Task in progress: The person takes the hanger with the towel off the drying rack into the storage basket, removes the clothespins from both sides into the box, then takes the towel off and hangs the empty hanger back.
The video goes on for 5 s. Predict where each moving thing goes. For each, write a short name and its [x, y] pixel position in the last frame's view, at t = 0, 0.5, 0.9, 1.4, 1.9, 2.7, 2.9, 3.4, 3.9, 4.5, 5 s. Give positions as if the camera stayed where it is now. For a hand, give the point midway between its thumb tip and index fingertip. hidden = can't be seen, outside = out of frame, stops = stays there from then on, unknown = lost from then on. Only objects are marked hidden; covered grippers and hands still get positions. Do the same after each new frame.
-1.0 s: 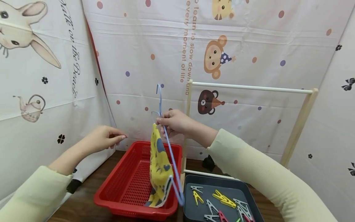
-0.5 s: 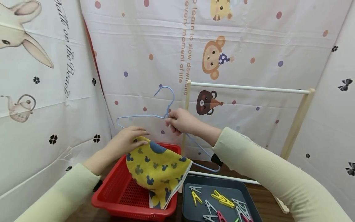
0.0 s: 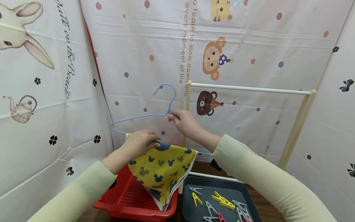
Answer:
blue wire hanger: [164, 125] [165, 126] [165, 128] [167, 127] [168, 129] [167, 131] [167, 134] [171, 135] [171, 140] [177, 152] [195, 149]
yellow and blue patterned towel: [161, 170] [161, 169] [159, 168] [160, 162] [157, 161] [153, 155] [151, 154] [147, 146] [140, 139] [128, 136] [126, 141]
left hand: [160, 144] [160, 146] [157, 144] [157, 137] [158, 134] [154, 124] [153, 121] [147, 112] [136, 99] [120, 96] [118, 102]
right hand: [169, 119] [169, 120] [170, 121] [172, 121] [172, 122] [171, 133] [170, 136] [169, 144] [172, 149] [185, 151] [201, 147]

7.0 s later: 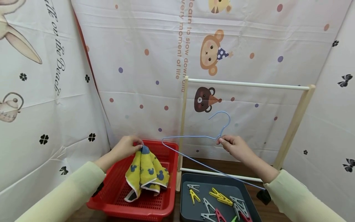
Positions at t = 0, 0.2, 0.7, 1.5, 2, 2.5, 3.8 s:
blue wire hanger: [212, 148] [211, 148] [215, 149] [229, 142] [254, 124] [266, 109] hidden
yellow and blue patterned towel: [146, 173] [147, 177] [148, 183] [146, 183] [145, 180] stops
left hand: [142, 148] [146, 154] [154, 173] [156, 167] [147, 145] [142, 146] unknown
right hand: [219, 142] [219, 143] [223, 144] [238, 134] [264, 115] [279, 99] unknown

